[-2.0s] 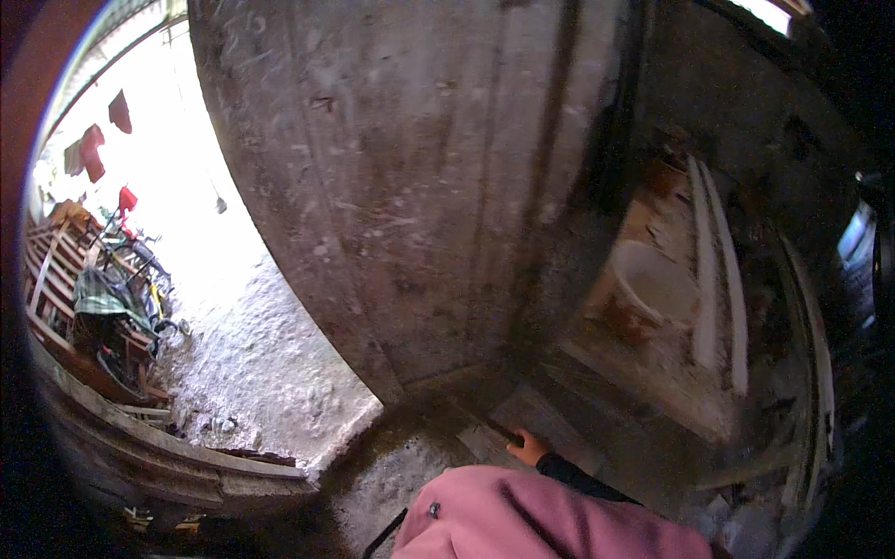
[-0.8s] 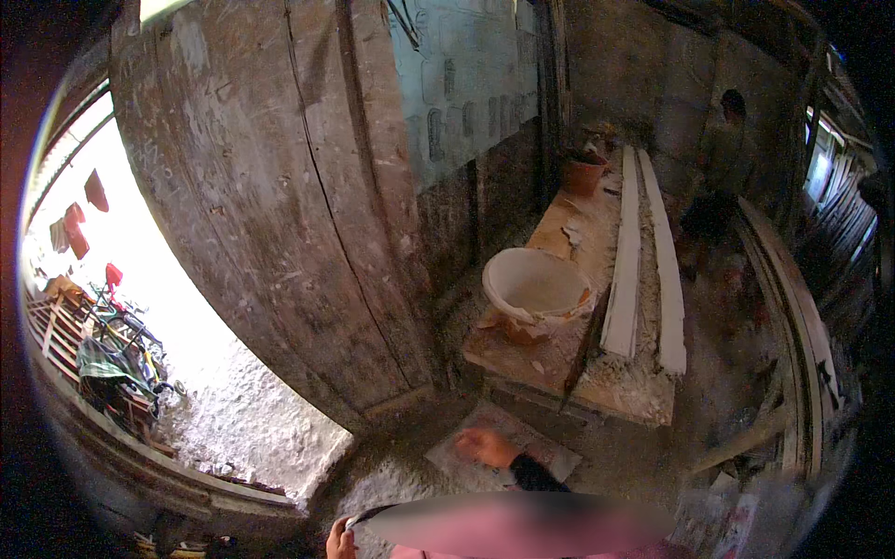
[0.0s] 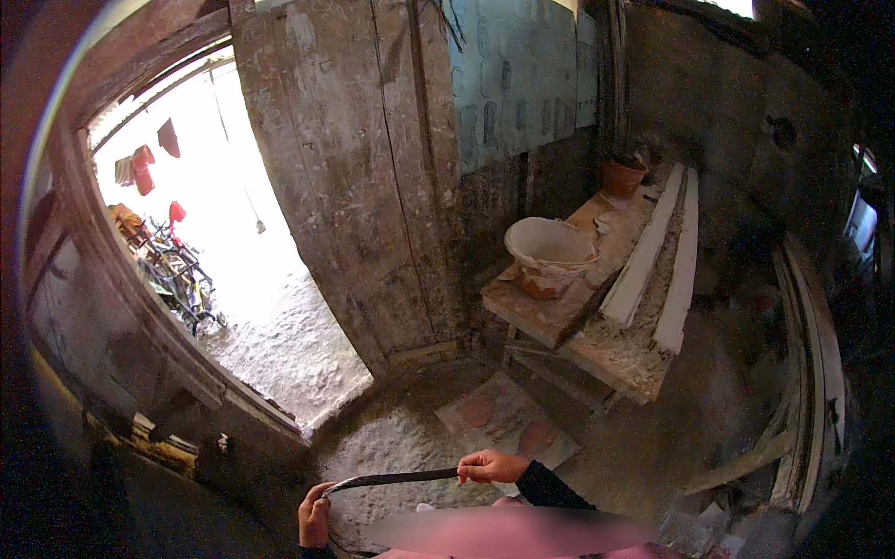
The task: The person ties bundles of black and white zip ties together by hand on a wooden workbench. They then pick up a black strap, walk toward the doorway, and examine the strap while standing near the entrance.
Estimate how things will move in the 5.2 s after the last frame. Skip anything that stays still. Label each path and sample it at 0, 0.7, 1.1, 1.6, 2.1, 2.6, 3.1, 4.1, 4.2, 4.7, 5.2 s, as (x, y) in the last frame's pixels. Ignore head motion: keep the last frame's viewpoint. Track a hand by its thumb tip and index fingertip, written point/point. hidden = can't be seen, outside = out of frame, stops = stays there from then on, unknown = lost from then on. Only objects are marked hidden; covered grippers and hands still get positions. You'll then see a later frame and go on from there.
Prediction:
black strap: (399, 477) outside outside hidden hidden hidden hidden hidden hidden hidden hidden
left hand: (320, 498)/(329, 486) outside unknown
right hand: (460, 473)/(462, 485) (622, 521)/(575, 553) outside unknown

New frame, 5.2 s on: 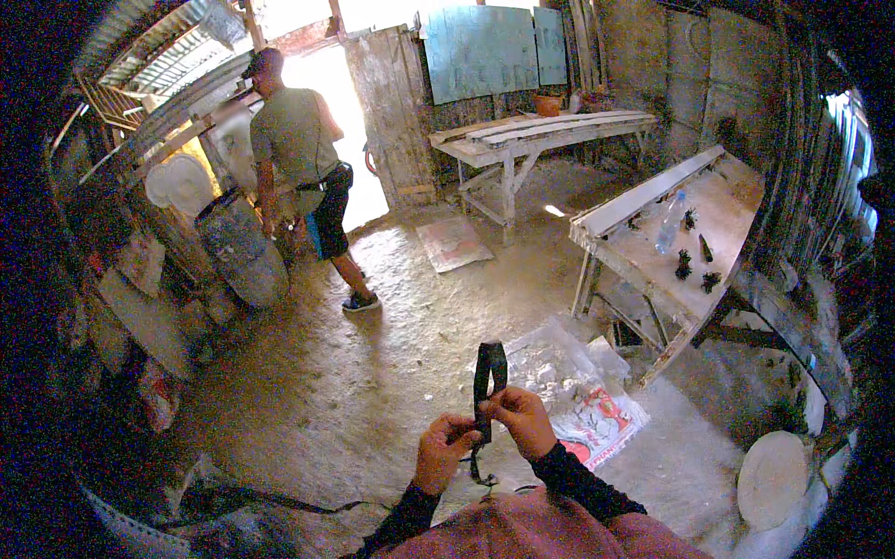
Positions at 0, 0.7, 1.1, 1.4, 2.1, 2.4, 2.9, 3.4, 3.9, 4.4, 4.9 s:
black strap: (488, 377) (453, 371) (461, 369) (466, 379) (471, 397) (476, 404) (493, 410) (497, 407) (465, 399) (428, 421) (439, 423)
left hand: (478, 432)/(473, 423) (457, 427)/(452, 423) (445, 427)/(446, 426) (445, 430)/(445, 430) (443, 436)/(445, 436) (451, 439)/(452, 440) (463, 447)/(464, 449) (460, 442)/(462, 435) (414, 415)/(414, 409) (393, 410)/(386, 406) (425, 416)/(423, 411)
right hand: (482, 407)/(486, 409) (449, 387)/(461, 392) (452, 395)/(455, 393) (458, 398)/(459, 388) (506, 365)/(503, 343) (490, 370)/(485, 359) (527, 357)/(510, 365) (538, 360)/(520, 368) (518, 404)/(512, 398) (463, 438)/(455, 422) (451, 432)/(448, 420)

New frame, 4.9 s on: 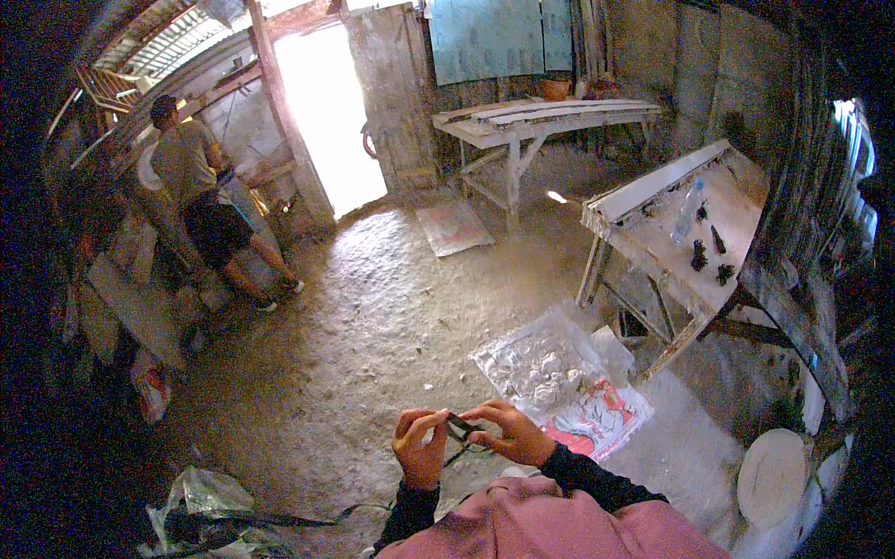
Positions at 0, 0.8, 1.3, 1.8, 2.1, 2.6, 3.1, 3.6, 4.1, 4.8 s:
black strap: (459, 425) (471, 427) (470, 444) (441, 425) (403, 427) (398, 431) (396, 432) (392, 434) (396, 436) (439, 427)
left hand: (443, 417)/(442, 413) (474, 431)/(473, 421) (469, 426)/(470, 423) (402, 409)/(407, 410) (324, 408)/(330, 409) (277, 421)/(282, 414) (266, 423)/(270, 416) (268, 422)/(272, 416) (274, 422)/(280, 416) (308, 406)/(291, 399)
right hand: (472, 435)/(467, 421) (479, 423)/(480, 424) (476, 425)/(466, 438) (466, 437)/(472, 448) (466, 446)/(471, 449) (495, 449)/(488, 441) (505, 441)/(497, 438) (504, 440)/(498, 446) (504, 444)/(501, 451) (512, 436)/(513, 444)

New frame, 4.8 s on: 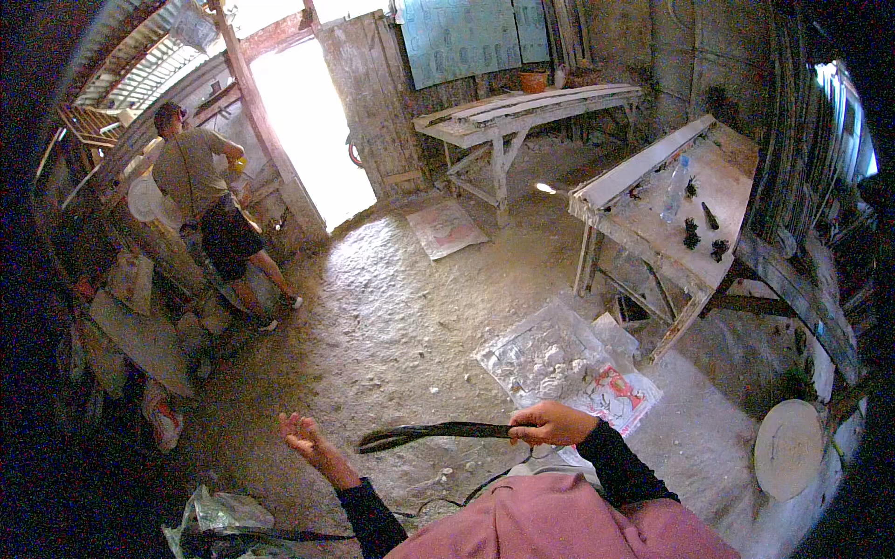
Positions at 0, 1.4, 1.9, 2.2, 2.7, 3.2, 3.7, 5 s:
black strap: (436, 430) (483, 437) (480, 433) (481, 434) (485, 428) (481, 429) (478, 430) (402, 452)
left hand: (308, 420)/(292, 414) (474, 435)/(486, 409) (481, 436)/(491, 416) (479, 444)/(492, 414) (487, 433)/(492, 411) (487, 434)/(494, 408) (476, 432)/(496, 416) (290, 442)/(291, 437)
right hand: (510, 435)/(513, 442) (497, 439)/(497, 447) (495, 439)/(482, 435) (491, 443)/(487, 437) (489, 435)/(496, 432) (486, 433)/(497, 431) (482, 436)/(494, 425) (477, 460)/(485, 452)

